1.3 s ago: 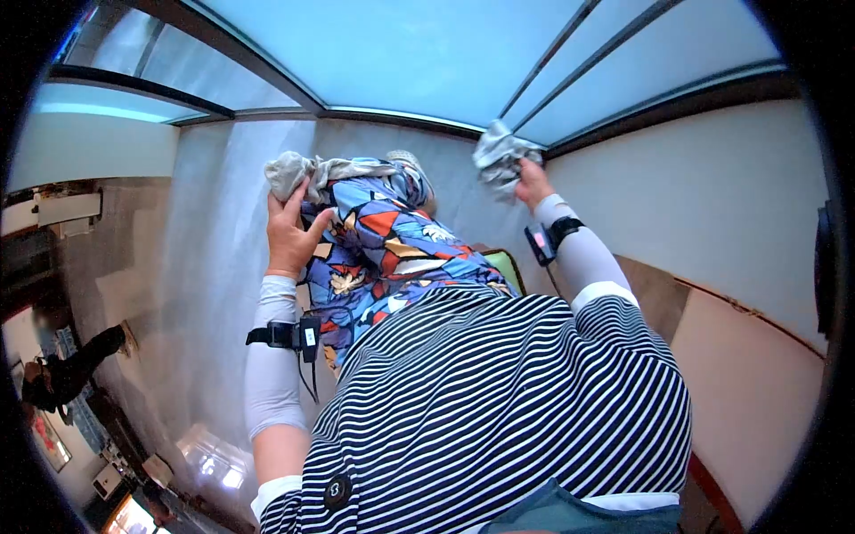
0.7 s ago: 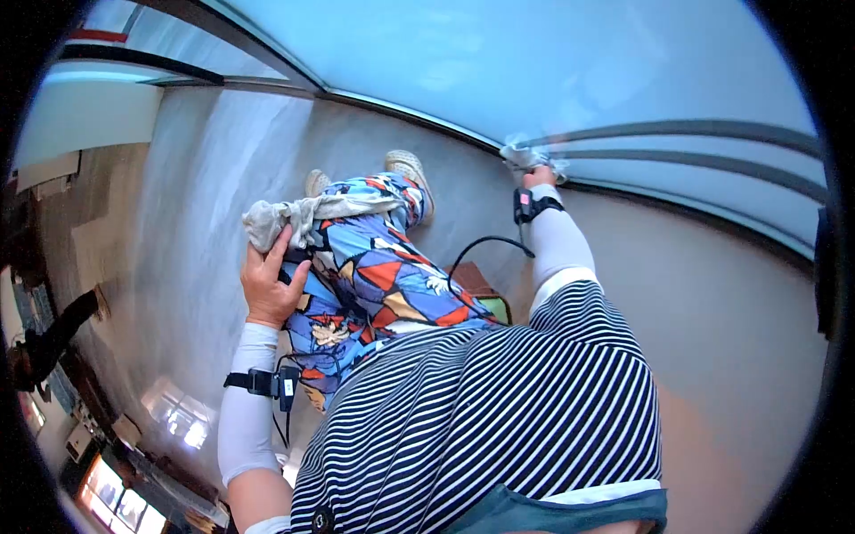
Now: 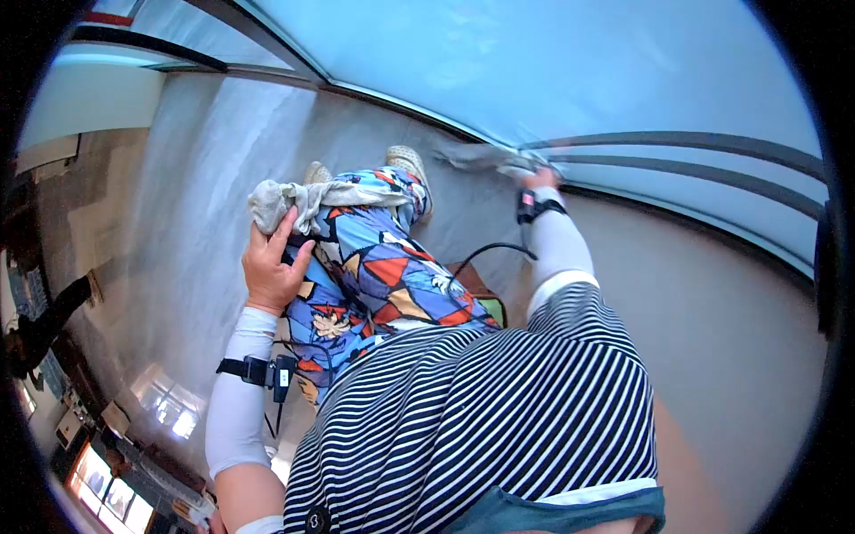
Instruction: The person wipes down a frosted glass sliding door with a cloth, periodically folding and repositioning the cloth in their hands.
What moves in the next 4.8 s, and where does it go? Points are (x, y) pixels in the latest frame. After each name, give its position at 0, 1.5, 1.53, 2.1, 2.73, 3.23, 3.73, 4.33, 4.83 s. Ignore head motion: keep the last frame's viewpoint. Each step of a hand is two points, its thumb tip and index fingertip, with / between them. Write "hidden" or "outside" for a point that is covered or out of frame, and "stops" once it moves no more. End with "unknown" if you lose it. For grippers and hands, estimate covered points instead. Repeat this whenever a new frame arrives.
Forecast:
gray wiping cloth: (501, 160) (250, 239) (254, 221) (353, 174) (586, 183) (406, 109) (473, 150) (385, 116) (422, 132)
long off-white cloth: (291, 202) (247, 208) (257, 201) (263, 205) (279, 205) (280, 209) (280, 214) (290, 218) (291, 218)
left hand: (310, 243)/(296, 206) (308, 250)/(280, 209) (316, 252)/(284, 210) (297, 243)/(277, 206) (296, 245)/(282, 210) (296, 246)/(284, 215) (295, 252)/(285, 222) (301, 257)/(292, 228) (301, 258)/(292, 231)
right hand: (525, 177)/(531, 174) (267, 249)/(236, 231) (259, 220)/(237, 201) (367, 212)/(364, 179) (570, 187)/(578, 188) (402, 119)/(403, 117) (469, 158)/(475, 152) (383, 111)/(381, 107) (422, 143)/(423, 136)

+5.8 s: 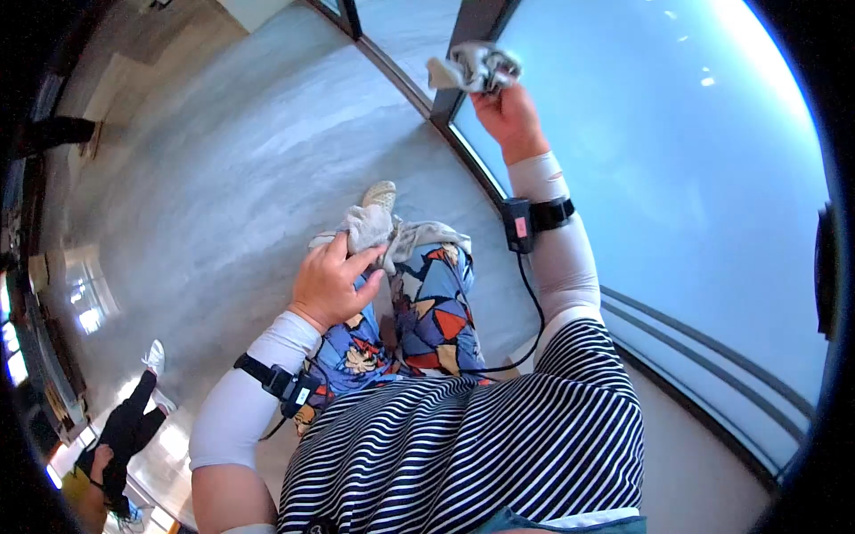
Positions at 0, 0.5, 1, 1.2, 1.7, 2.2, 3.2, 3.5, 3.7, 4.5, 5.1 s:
gray wiping cloth: (476, 68) (459, 100) (467, 56) outside (456, 106) (534, 46) (509, 151) (628, 122) hidden (557, 222) hidden
right hand: (496, 66)/(485, 53) (471, 96)/(462, 88) (491, 49)/(476, 40) outside (472, 102)/(462, 94) (567, 58)/(546, 42) (527, 145)/(521, 137) (673, 150)/(663, 111) unknown

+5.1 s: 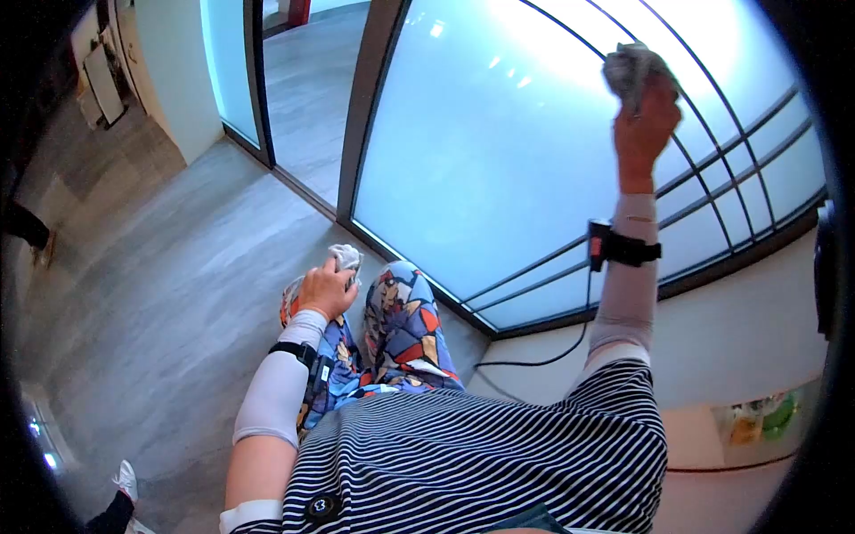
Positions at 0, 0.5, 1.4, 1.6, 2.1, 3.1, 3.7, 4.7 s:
gray wiping cloth: (636, 75) (468, 232) (530, 21) (440, 96) (485, 219) (416, 61) (461, 182) (472, 38)
right hand: (626, 90)/(642, 67) (470, 246)/(463, 238) (529, 39)/(530, 15) (442, 113)/(436, 89) (493, 232)/(483, 215) (420, 72)/(415, 53) (476, 197)/(462, 182) (488, 54)/(479, 34)

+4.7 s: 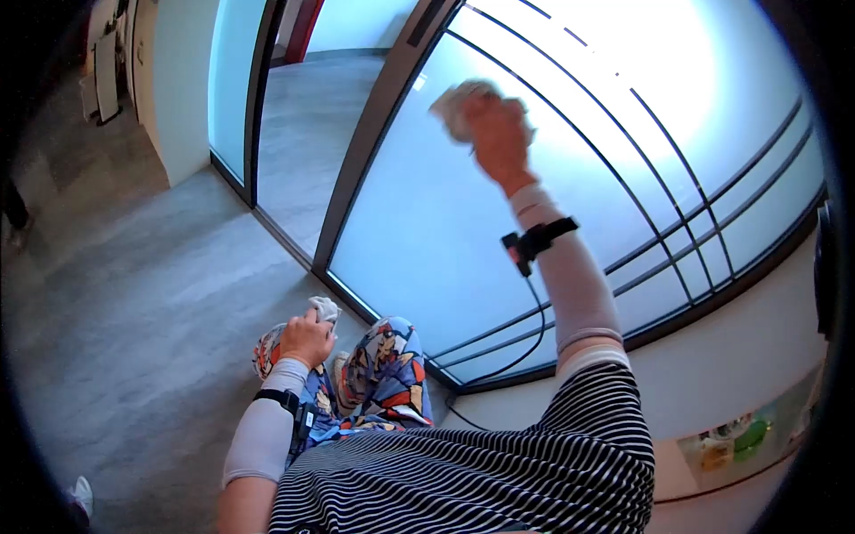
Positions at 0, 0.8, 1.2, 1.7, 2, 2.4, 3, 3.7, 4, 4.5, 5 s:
gray wiping cloth: (473, 109) (687, 233) (706, 75) outside (436, 90) (492, 260) (707, 181) (482, 195) (529, 288) (705, 204) (559, 236)
right hand: (486, 126)/(480, 106) (672, 242)/(700, 231) (692, 74)/(709, 68) outside (444, 105)/(437, 89) (497, 274)/(486, 263) (688, 186)/(714, 171) (491, 212)/(480, 195) (536, 305)/(525, 288) (684, 209)/(712, 200) (551, 249)/(555, 231)

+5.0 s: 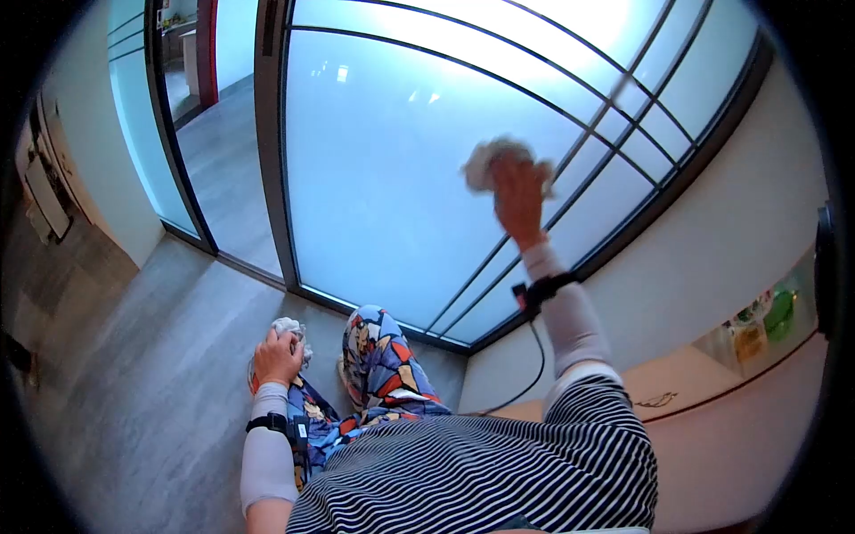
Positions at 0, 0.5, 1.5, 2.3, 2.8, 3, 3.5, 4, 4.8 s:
gray wiping cloth: (502, 164) (605, 204) (490, 253) (705, 102) (529, 248) (506, 282) (655, 159) (576, 259) (443, 303)
long off-white cloth: (290, 332) (291, 331) (293, 335) (292, 334) (291, 335) (294, 333) (297, 332) (299, 334) (310, 324)
left hand: (299, 347)/(293, 345) (302, 347)/(296, 345) (302, 352)/(296, 351) (301, 349)/(294, 347) (298, 349)/(291, 348) (301, 350)/(295, 348) (303, 349)/(297, 347) (302, 346)/(296, 346) (313, 337)/(306, 337)
right hand: (500, 182)/(496, 160) (590, 217)/(619, 202) (486, 270)/(480, 252) (680, 52)/(716, 57) (512, 262)/(525, 242) (491, 298)/(504, 277) (630, 153)/(671, 149) (551, 251)/(592, 256) (458, 297)/(457, 297)

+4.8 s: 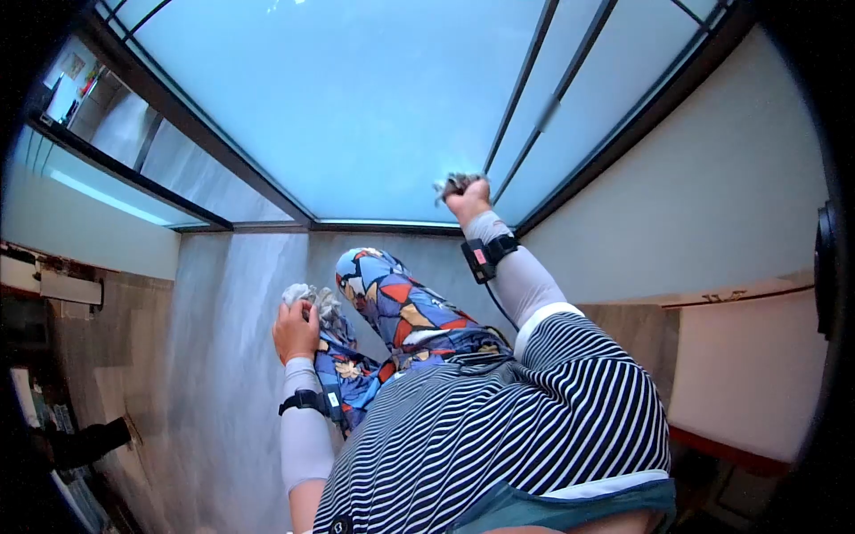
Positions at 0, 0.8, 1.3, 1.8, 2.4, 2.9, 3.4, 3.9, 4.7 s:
gray wiping cloth: (457, 187) (445, 3) (459, 196) outside (385, 169) (467, 93) (250, 43) (419, 182) outside
long off-white cloth: (306, 296) (302, 305) (299, 306) (294, 307) stops
right hand: (474, 172)/(471, 175) (450, 12)/outside (470, 204)/(451, 191) outside (394, 173)/(375, 166) (499, 100)/(480, 88) (278, 57)/(253, 43) (438, 185)/(422, 178) outside

